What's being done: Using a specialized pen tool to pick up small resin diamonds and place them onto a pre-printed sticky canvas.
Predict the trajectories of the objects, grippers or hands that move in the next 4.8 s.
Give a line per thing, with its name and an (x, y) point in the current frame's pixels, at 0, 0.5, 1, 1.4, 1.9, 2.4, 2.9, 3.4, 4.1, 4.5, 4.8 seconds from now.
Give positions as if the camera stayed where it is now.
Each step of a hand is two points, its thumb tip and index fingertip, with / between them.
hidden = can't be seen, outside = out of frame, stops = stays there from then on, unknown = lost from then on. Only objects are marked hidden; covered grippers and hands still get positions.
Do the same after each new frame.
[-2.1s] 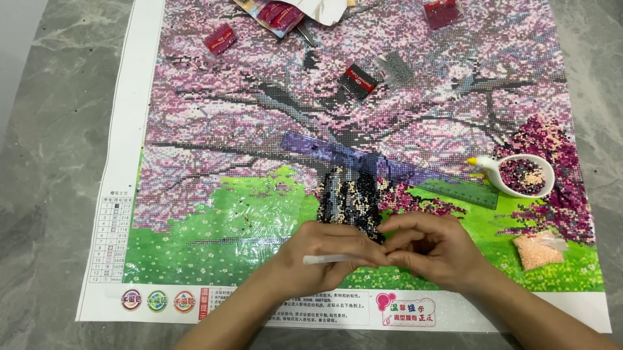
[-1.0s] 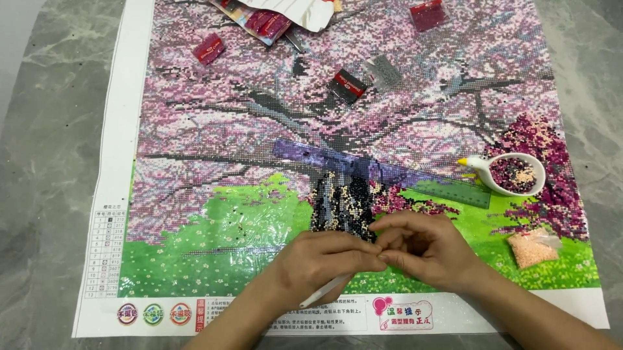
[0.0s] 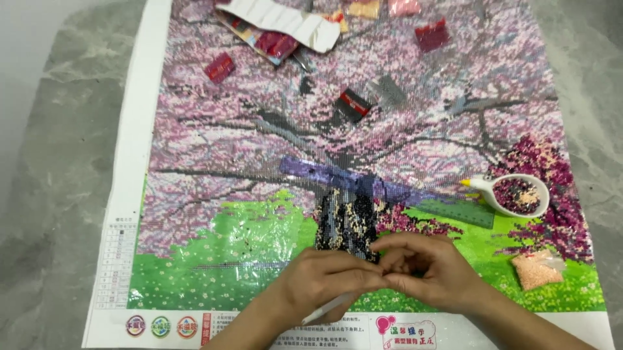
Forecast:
translucent white diamond pen: (336, 303) (339, 293) (342, 298) (345, 300) (344, 299) (343, 299) (343, 301) (343, 292) (338, 287) (333, 292) (324, 261)
left hand: (373, 290)/(385, 278) (381, 286)/(393, 283) (384, 290)/(399, 287) (383, 295)/(397, 296) (384, 298)/(396, 290) (388, 293)/(400, 289) (386, 296)/(399, 290) (388, 290)/(395, 285) (387, 292)/(385, 276) (381, 285)/(383, 273) (367, 271)/(362, 264)
right hand: (382, 281)/(371, 248) (381, 274)/(369, 243) (380, 271)/(370, 240) (381, 271)/(370, 241) (378, 270)/(369, 241) (380, 269)/(370, 241) (381, 272)/(371, 242) (381, 271)/(371, 245) (387, 263)/(372, 256) (392, 256)/(375, 255) (396, 270)/(377, 274)

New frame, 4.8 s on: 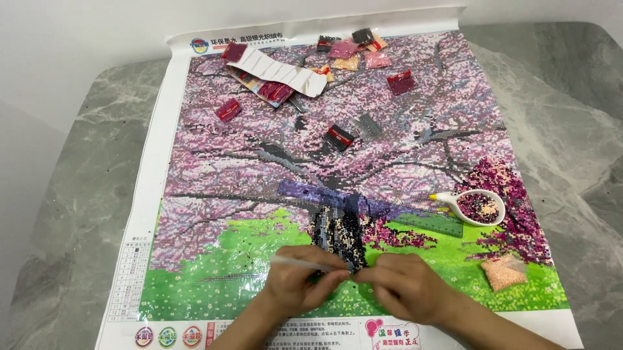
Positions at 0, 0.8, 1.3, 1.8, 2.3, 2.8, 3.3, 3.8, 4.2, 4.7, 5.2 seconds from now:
translucent white diamond pen: (311, 265) (313, 261) (295, 255) (294, 255) (319, 289) (314, 285) (308, 279) (323, 284) (334, 278) (348, 305) (224, 250)
left hand: (347, 273)/(344, 268) (348, 269)/(347, 271) (336, 261)/(340, 259) (333, 261)/(338, 255) (363, 303)/(365, 290) (358, 300)/(360, 284) (349, 289)/(354, 275) (361, 297)/(362, 287) (360, 294)/(363, 293) (364, 300)/(367, 291) (258, 248)/(263, 240)
right hand: (376, 276)/(359, 280) (369, 301)/(356, 288) (381, 257)/(363, 249) (375, 274)/(372, 271) (378, 282)/(378, 289) (377, 282)/(373, 287) (363, 287)/(357, 286) (361, 304)/(348, 262) (361, 304)/(348, 261) (364, 302)/(351, 259) (356, 302)/(349, 295)

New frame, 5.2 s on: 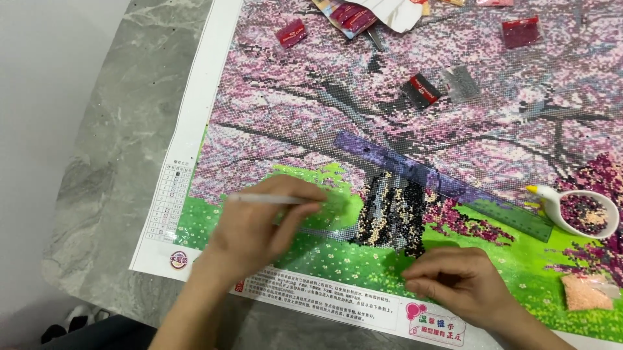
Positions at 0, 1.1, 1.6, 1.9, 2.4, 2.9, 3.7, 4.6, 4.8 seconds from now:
translucent white diamond pen: (276, 199) (252, 193) (245, 191) (237, 196) (379, 260) (357, 213) (350, 173) (371, 161) (375, 163)
left hand: (316, 205)/(322, 197) (272, 200)/(275, 194) (272, 196)/(273, 190) (275, 203)/(276, 197) (420, 274)/(426, 264) (402, 228)/(405, 221) (379, 188)/(377, 176) (387, 181)/(389, 165) (389, 183)/(392, 168)
right hand: (409, 285)/(402, 276) (406, 272)/(390, 262) (405, 273)/(389, 263) (402, 279)/(390, 269) (411, 282)/(402, 276) (414, 270)/(400, 261) (413, 273)/(396, 262) (416, 271)/(397, 265) (415, 273)/(399, 267)

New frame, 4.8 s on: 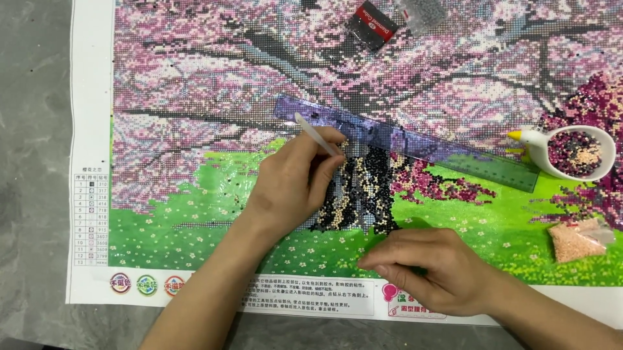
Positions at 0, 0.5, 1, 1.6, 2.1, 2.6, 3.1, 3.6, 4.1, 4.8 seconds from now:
translucent white diamond pen: (318, 138) (313, 134) (307, 144) (355, 226) (353, 221) (346, 221) (347, 229) (348, 219) (350, 206) (181, 174)
left hand: (339, 159)/(340, 141) (338, 157)/(336, 137) (342, 163)/(339, 145) (387, 268)/(389, 259) (381, 261)/(384, 258) (378, 261)/(382, 256) (383, 253)/(387, 246) (379, 244)/(386, 242) (380, 251)/(385, 246) (218, 185)/(222, 176)
right hand: (378, 270)/(360, 264) (376, 272)/(361, 266) (379, 271)/(361, 248) (388, 267)/(375, 215) (388, 267)/(377, 208) (392, 263)/(381, 204) (392, 260)/(380, 201) (391, 263)/(378, 203) (398, 259)/(386, 201) (401, 247)/(381, 217)

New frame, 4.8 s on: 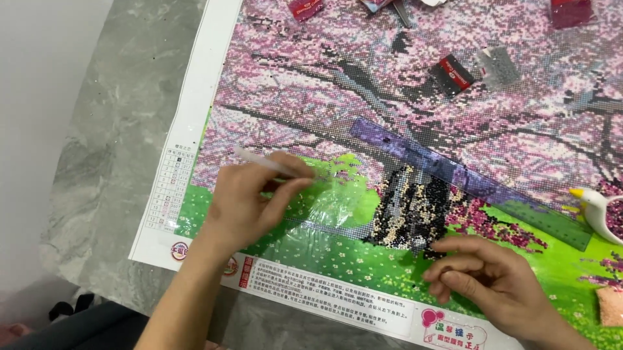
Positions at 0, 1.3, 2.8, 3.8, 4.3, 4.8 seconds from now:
translucent white diamond pen: (279, 167) (270, 168) (433, 261) (408, 249) (399, 228) (406, 237)
left hand: (308, 183)/(311, 176) (300, 182)/(301, 181) (492, 283)/(501, 271) (463, 256)/(467, 251) (449, 241)/(450, 234) (444, 234)/(446, 228)
right hand: (449, 278)/(433, 246) (445, 281)/(434, 268) (486, 284)/(466, 271) (538, 239)/(524, 234) (591, 222)/(581, 207) (549, 209)/(534, 202)

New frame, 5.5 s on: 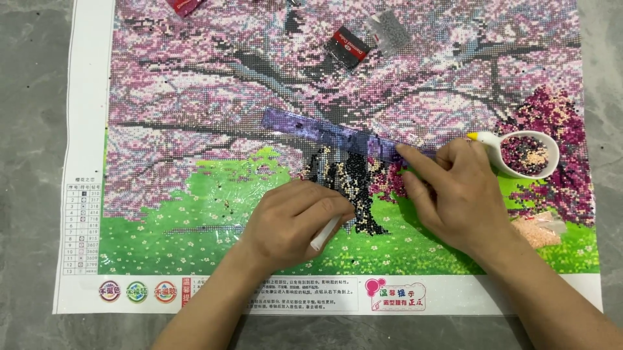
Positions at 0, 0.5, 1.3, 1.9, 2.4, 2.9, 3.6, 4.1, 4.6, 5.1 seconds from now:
translucent white diamond pen: (327, 230) (326, 223) (326, 224) (328, 224) (331, 224) (312, 264) (325, 303) (306, 223) (345, 239) (348, 245)
transparent blue ruler: (375, 146) (373, 157) (360, 190) (363, 191) (369, 191) stops
left hand: (350, 211)/(351, 211) (352, 211)/(350, 209) (348, 211)/(347, 207) (348, 212)/(348, 210) (348, 213)/(349, 208) (379, 268)/(374, 255) (379, 276)/(385, 266) (356, 238)/(359, 231) (364, 244)/(364, 238) (365, 247)/(368, 242)
right hand: (406, 178)/(400, 147) (392, 177)/(389, 149) (385, 184)/(392, 137) (385, 182)/(394, 135) (427, 163)/(431, 135) (414, 251)/(406, 242) (407, 263)/(401, 244) (393, 246)/(386, 235) (377, 259)/(375, 247) (379, 257)/(378, 246)

